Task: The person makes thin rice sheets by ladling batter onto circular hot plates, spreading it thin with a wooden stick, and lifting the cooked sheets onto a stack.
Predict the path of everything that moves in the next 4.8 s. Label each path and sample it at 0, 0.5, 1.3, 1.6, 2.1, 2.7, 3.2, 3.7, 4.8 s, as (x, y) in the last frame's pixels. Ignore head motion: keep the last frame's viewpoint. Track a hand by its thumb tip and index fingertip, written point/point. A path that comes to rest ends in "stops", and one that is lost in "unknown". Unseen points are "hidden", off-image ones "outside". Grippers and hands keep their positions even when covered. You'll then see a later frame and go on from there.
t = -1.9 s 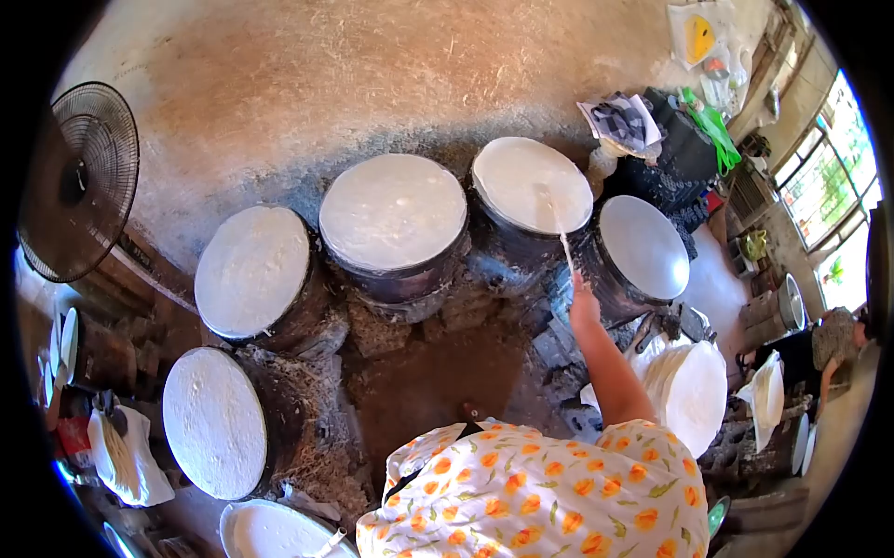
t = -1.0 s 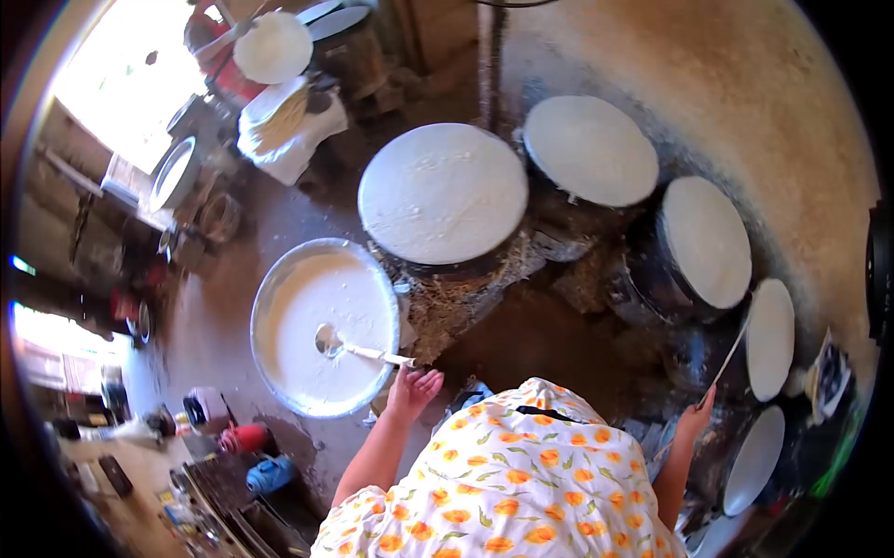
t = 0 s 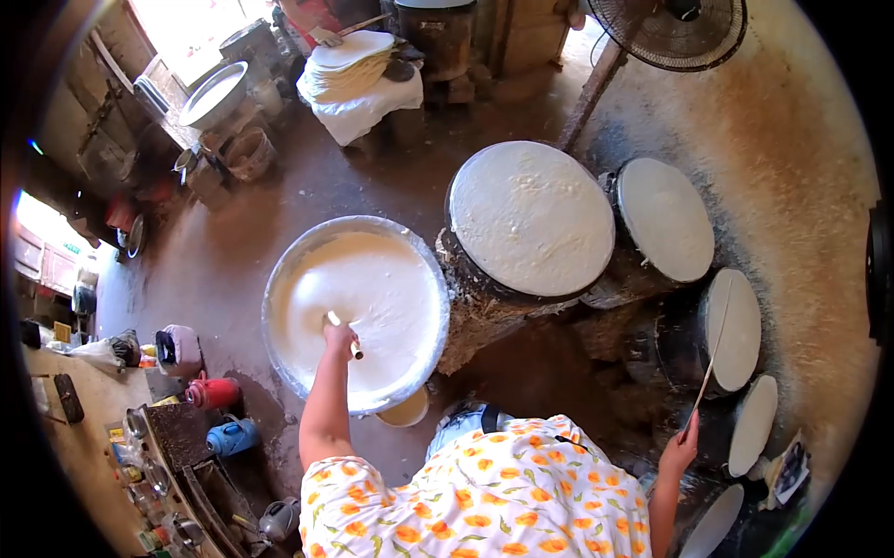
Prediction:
long flat wooden stick: (710, 365) (698, 347) (675, 317) (672, 331) (644, 310) (602, 289) (614, 293) (662, 347) outside
metal ladle with wooden handle: (341, 331) (388, 377) (353, 407) (360, 352) (330, 337) (282, 398) (315, 380) (589, 278) (723, 538)
left hand: (347, 327)/(347, 327) (383, 394)/(381, 396) (354, 419)/(354, 424) (359, 359)/(356, 366) (324, 366)/(341, 363) (310, 470)/(319, 456) (327, 423)/(336, 419) (602, 333)/(598, 347) (724, 543)/(722, 545)
right hand: (682, 433)/(696, 410) (679, 416)/(690, 390) (669, 385)/(675, 359) (664, 394)/(671, 367) (649, 387)/(655, 360) (630, 367)/(628, 343) (633, 381)/(633, 349) (648, 448)/(664, 423) outside

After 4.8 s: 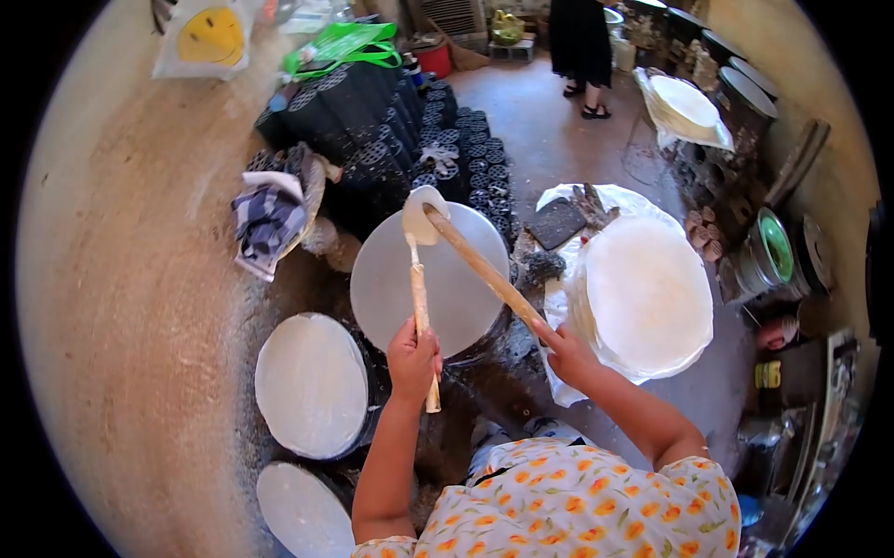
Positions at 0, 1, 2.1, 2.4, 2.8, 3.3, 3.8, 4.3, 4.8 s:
long flat wooden stick: (489, 273) (499, 284) (470, 261) (420, 258) (443, 281) (445, 277) (418, 268) (418, 309) (437, 294)
metal ladle with wooden handle: (419, 290) (334, 216) (333, 298) (331, 305) (325, 307) (334, 303) (329, 304) (302, 330) (322, 358)
left hand: (430, 331)/(434, 319) (338, 272)/(331, 244) (331, 334)/(338, 342) (332, 338)/(340, 342) (326, 341)/(335, 343) (335, 342)/(346, 342) (330, 350)/(343, 349) (312, 380)/(327, 362) (337, 401)/(346, 387)
right hand: (553, 357)/(535, 323) (534, 363)/(525, 336) (493, 330)/(483, 298) (454, 313)/(443, 284) (473, 326)/(455, 303) (480, 314)/(462, 290) (474, 308)/(450, 293) (494, 312)/(464, 303) (507, 296)/(478, 292)

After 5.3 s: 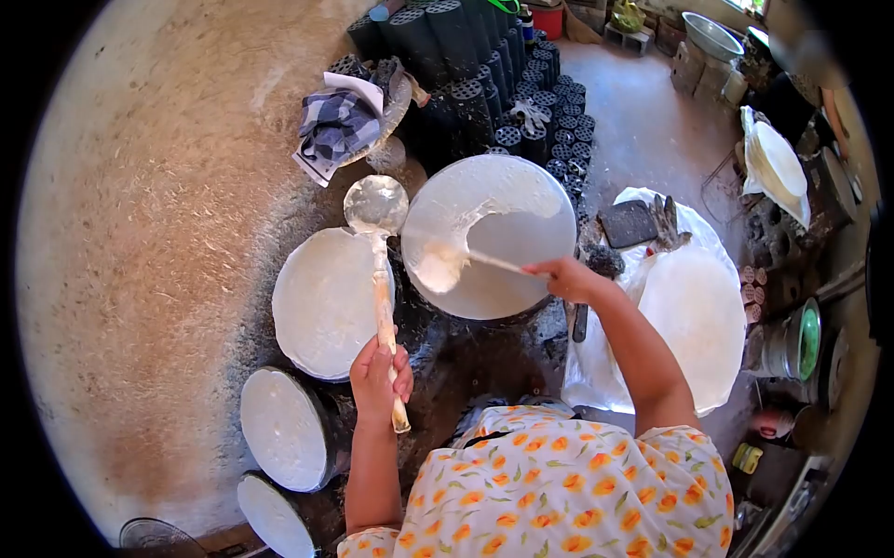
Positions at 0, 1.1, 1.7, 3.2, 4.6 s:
long flat wooden stick: (496, 262) (514, 326) (544, 318) (511, 252) (507, 298)
metal ladle with wooden handle: (383, 296) (306, 350) (344, 352) (393, 321) (396, 301)
left hand: (383, 346)/(396, 331) (306, 387)/(328, 377) (341, 382)/(359, 377) (379, 368)/(396, 358) (398, 330)/(401, 339)
right hand: (560, 286)/(532, 273) (539, 412)/(522, 384) (556, 403)/(548, 374) (558, 316)/(543, 285) (568, 362)/(548, 332)

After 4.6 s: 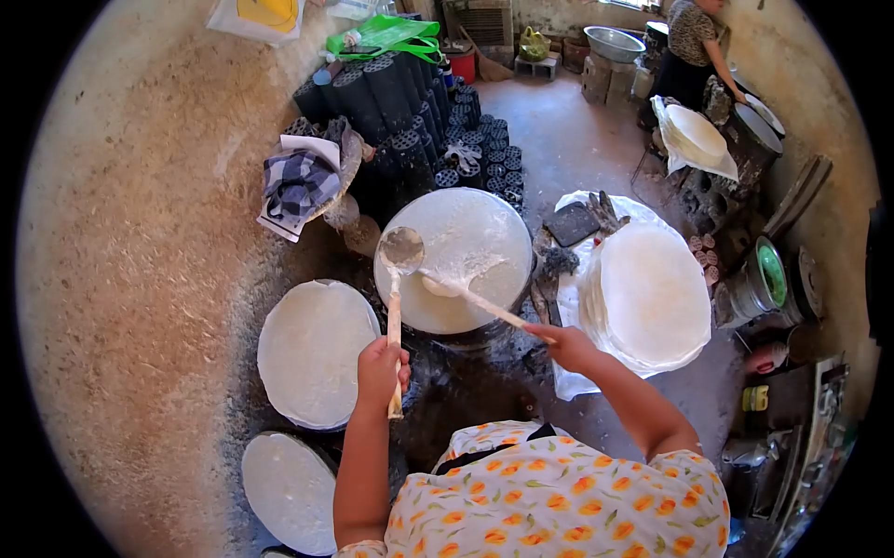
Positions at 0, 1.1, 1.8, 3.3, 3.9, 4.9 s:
long flat wooden stick: (485, 304) (462, 339) (378, 386) outside (359, 461) (485, 346)
metal ladle with wooden handle: (394, 315) (355, 352) hidden outside stops
left hand: (398, 347)/(403, 354) (338, 406)/(368, 388) unknown
right hand: (555, 345)/(529, 323) (541, 378)/(516, 356) (460, 400)/(426, 392) (396, 552)/outside (447, 449)/(413, 453) (554, 427)/(536, 402)

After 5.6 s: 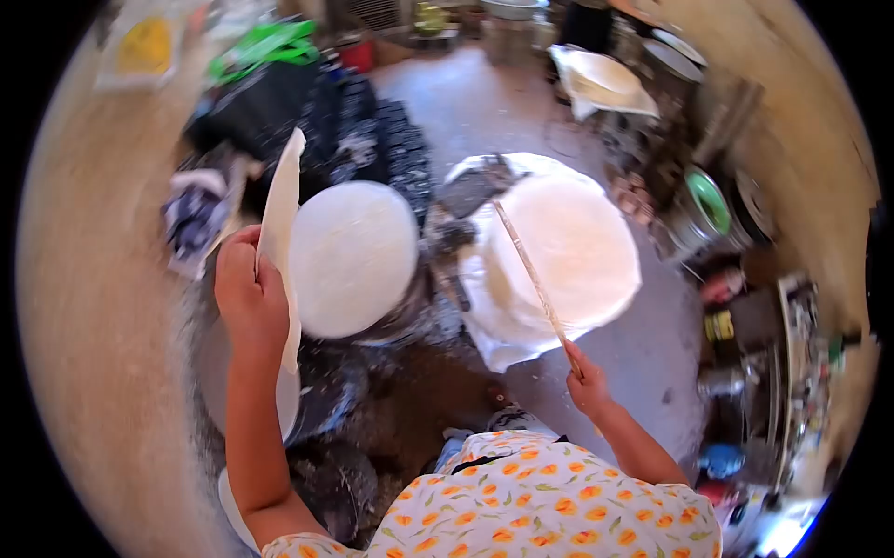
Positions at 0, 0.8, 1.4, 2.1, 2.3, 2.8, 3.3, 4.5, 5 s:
long flat wooden stick: (536, 283) (651, 301) (358, 416) (331, 518) (327, 518) (342, 527) outside outside outside
round white rice sheet: (282, 244) (566, 248) (551, 260) stops
left hand: (260, 261)/(263, 261) (562, 335)/(564, 323) (480, 550)/(471, 551) outside outside outside outside outside outside
right hand: (573, 377)/(568, 347) (645, 373)/(652, 345) (455, 404)/(422, 408) (380, 506)/(348, 510) (381, 501)/(346, 508) (412, 510)/(378, 518) (408, 557)/outside outside outside

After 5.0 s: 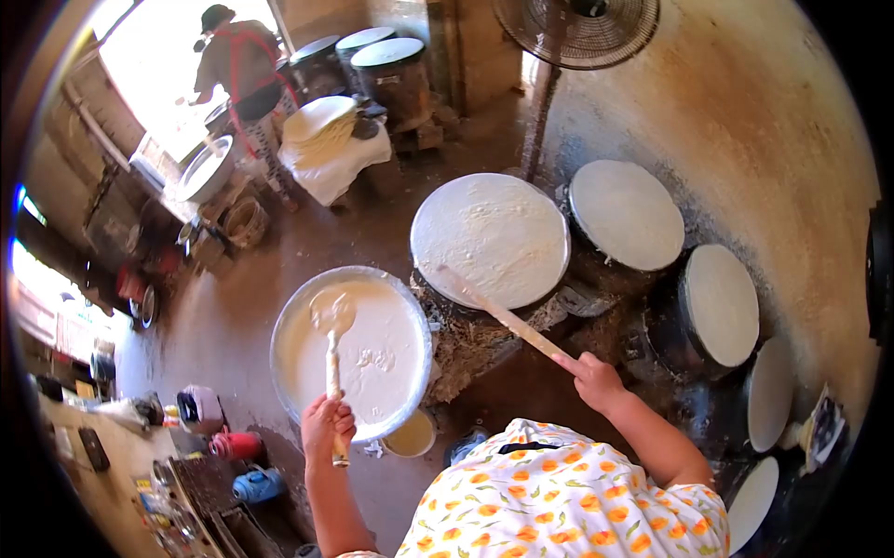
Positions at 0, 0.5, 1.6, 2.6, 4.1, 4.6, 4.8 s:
long flat wooden stick: (511, 321) (710, 321) (761, 451) (775, 426) (785, 408) (787, 398) (775, 386)
metal ladle with wooden handle: (332, 370) (687, 272) (798, 391) (801, 365) (796, 344) (800, 333) (793, 331)
left hand: (336, 397)/(344, 394) (676, 315)/(676, 323) (783, 381)/(792, 378) (794, 365)/(791, 367) (788, 345)/(786, 350) (794, 337)/(792, 343) (787, 337)/(786, 341)
right hand: (579, 375)/(556, 360) (696, 415)/(710, 391) (725, 484)/(742, 474) (750, 450)/(764, 441) (762, 435)/(772, 423) (770, 430)/(779, 413) (762, 432)/(769, 414)

